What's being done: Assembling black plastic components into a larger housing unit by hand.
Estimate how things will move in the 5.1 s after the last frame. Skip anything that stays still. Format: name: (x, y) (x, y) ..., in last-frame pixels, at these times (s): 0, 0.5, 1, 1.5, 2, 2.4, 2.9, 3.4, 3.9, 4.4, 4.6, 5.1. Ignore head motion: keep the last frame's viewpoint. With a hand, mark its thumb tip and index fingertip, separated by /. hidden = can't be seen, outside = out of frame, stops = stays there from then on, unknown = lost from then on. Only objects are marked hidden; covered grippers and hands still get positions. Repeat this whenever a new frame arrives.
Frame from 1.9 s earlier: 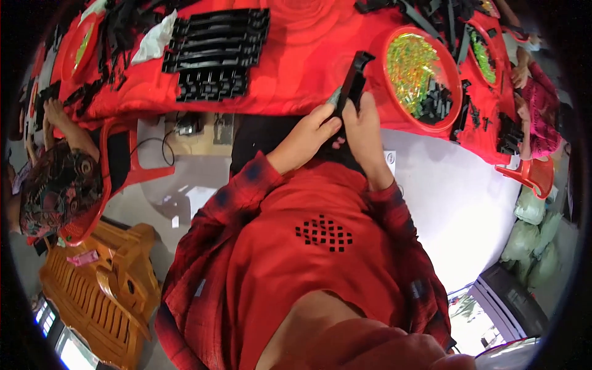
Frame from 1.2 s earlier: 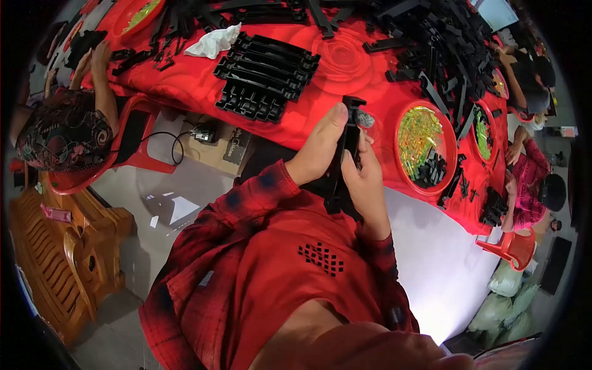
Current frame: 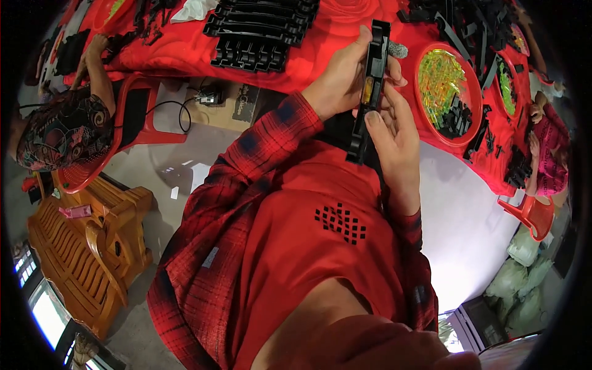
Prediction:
long black plastic housing: (372, 88) (372, 94) (385, 86) (383, 67) stops
left hand: (355, 25)/(399, 60) (366, 35)/(397, 71) (361, 68)/(368, 62) (290, 131)/(297, 129) (190, 147)/(195, 156) (134, 159)/(144, 158) (118, 133)/(127, 136) (120, 126)/(126, 130) (125, 140)/(130, 142) (162, 147)/(163, 147) (181, 132)/(180, 132) (204, 109)/(200, 107)
right hand: (370, 114)/(379, 83) (366, 110)/(369, 87) (382, 92)/(387, 85) (384, 75)/(391, 74) (408, 134)/(404, 134) (431, 172)/(418, 184) (500, 232)/(494, 230) (517, 187)/(517, 184) (488, 186)/(488, 183) (492, 135)/(492, 132) (493, 127)/(492, 123) (482, 137)/(482, 133)

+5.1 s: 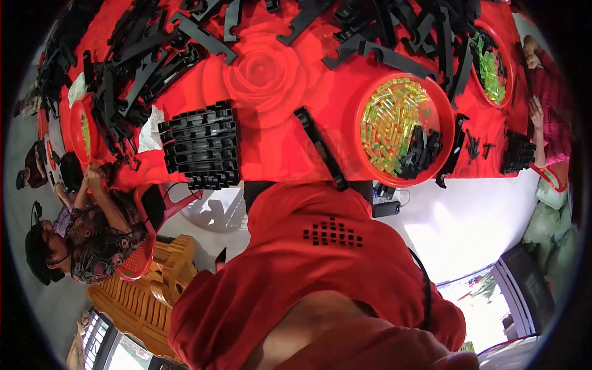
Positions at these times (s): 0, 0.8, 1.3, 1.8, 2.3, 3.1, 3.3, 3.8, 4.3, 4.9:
long black plastic housing: (322, 147) (322, 147) (322, 147) (322, 147) (322, 147) (317, 166) (317, 168) (317, 171) (316, 166) (312, 168)
left hand: (203, 214)/(201, 209) (236, 237)/(230, 232) (268, 218)/(263, 211) (295, 206)/(294, 196) (316, 193)/(321, 183) (299, 165)/(325, 156) (298, 163)/(331, 180) (299, 163)/(325, 170) (298, 156)/(325, 157) (293, 161)/(317, 158)
right hand: (454, 165)/(453, 162) (416, 205)/(412, 203) (404, 240)/(399, 239) (391, 260)/(384, 259) (383, 234)/(378, 224) (324, 199)/(333, 197) (320, 222)/(323, 215) (310, 204)/(312, 190) (310, 193)/(308, 178) (310, 191)/(306, 177)

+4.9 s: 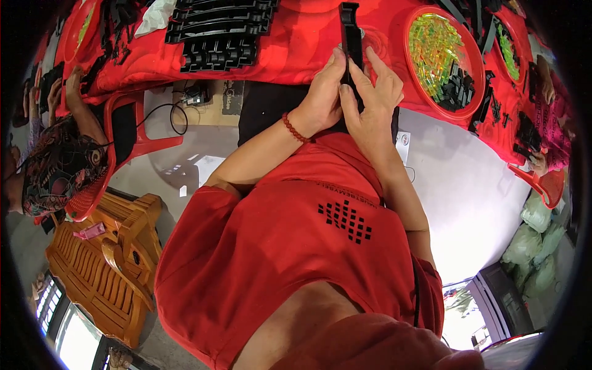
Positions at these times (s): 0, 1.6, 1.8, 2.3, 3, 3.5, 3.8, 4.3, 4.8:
long black plastic housing: (352, 63) (359, 75) (361, 76) (359, 77) (356, 75) (354, 74) (351, 72) (350, 70) (357, 73)
small black plastic strip: hidden hidden hidden (469, 86) (403, 80) (387, 85) stops
left hand: (332, 50)/(359, 54) (346, 61)/(365, 75) (350, 63)/(366, 71) (348, 64)/(364, 72) (369, 86)/(373, 85) (371, 90)/(373, 82) (373, 91)/(369, 73) (365, 78)/(367, 76) (342, 59)/(367, 75)
right hand: (347, 88)/(351, 61) (455, 83)/(457, 75) (460, 84)/(463, 76) (474, 86)/(470, 79) (413, 76)/(408, 66) (396, 86)/(389, 69) (399, 83)/(394, 65) (398, 79)/(394, 75) (398, 81)/(396, 72)

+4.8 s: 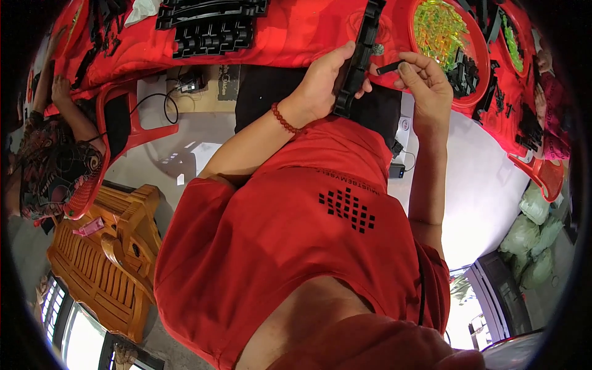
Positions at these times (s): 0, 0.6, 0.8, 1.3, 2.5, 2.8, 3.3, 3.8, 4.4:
long black plastic housing: (360, 55) (355, 54) (355, 54) (361, 56) (362, 66) stops
small black plastic strip: (389, 68) (380, 67) (379, 67) (390, 65) (384, 51) (380, 52) hidden hidden hidden
left hand: (344, 41)/(370, 57) (371, 68)/(371, 55) (371, 69)/(370, 54) (344, 39)/(376, 55) (350, 52)/(376, 61) (347, 55)/(373, 65) (344, 56)/(364, 67) (344, 57)/(362, 66) (356, 84)/(364, 76)
right hand: (403, 65)/(401, 55) (388, 84)/(386, 75) (385, 88)/(382, 78) (399, 72)/(404, 61) (398, 47)/(398, 41) (392, 45)/(391, 40) (366, 54)/(366, 53) stops

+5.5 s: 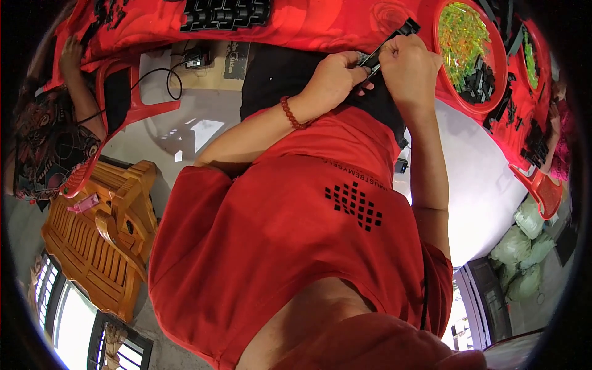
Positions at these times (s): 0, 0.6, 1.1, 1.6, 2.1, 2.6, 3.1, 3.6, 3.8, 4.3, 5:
left hand: (367, 71)/(375, 69) (367, 73)/(375, 69) (369, 68)/(371, 69) (365, 65)/(369, 66) (366, 67)/(364, 64) (366, 65)/(361, 64) (365, 67)/(362, 64) (364, 67)/(362, 65) (362, 67)/(360, 65) (364, 69)/(371, 67) (377, 65)/(376, 64)
right hand: (390, 48)/(389, 50) (391, 49)/(390, 51) (390, 51)/(390, 51) (398, 58)/(397, 47) (389, 60)/(388, 50) (390, 68)/(389, 52) (375, 73)/(373, 60) (378, 72)/(379, 64) (379, 72)/(378, 64) (395, 49)/(417, 36) (391, 57)/(425, 40)

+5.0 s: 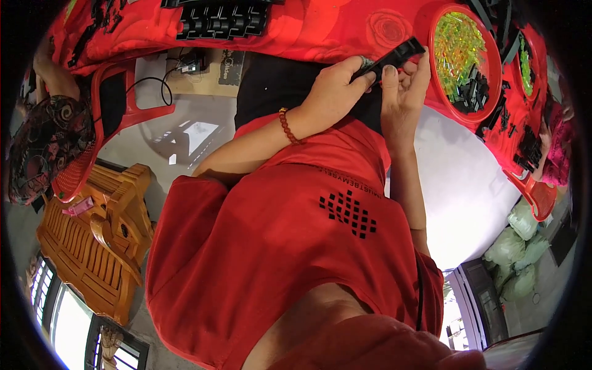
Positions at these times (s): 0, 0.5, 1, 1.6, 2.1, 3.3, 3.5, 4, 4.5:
long black plastic housing: (370, 74) (372, 76) (373, 85) (375, 79) (395, 74) (385, 40) (391, 53) (393, 63) (390, 74)
left hand: (371, 76)/(370, 74) (373, 79)/(373, 80) (376, 86)/(371, 89) (363, 87)/(374, 83) (365, 63)/(374, 49) (385, 41)/(388, 39) (390, 57)/(387, 52) (395, 64)/(392, 60) (395, 74)/(390, 63)
right hand: (385, 68)/(419, 51) (399, 61)/(425, 44) (400, 78)/(429, 57) (411, 66)/(429, 52) (451, 77)/(448, 63) (378, 92)/(387, 76) (434, 64)/(446, 44) (460, 56)/(456, 29) (449, 68)/(452, 46)

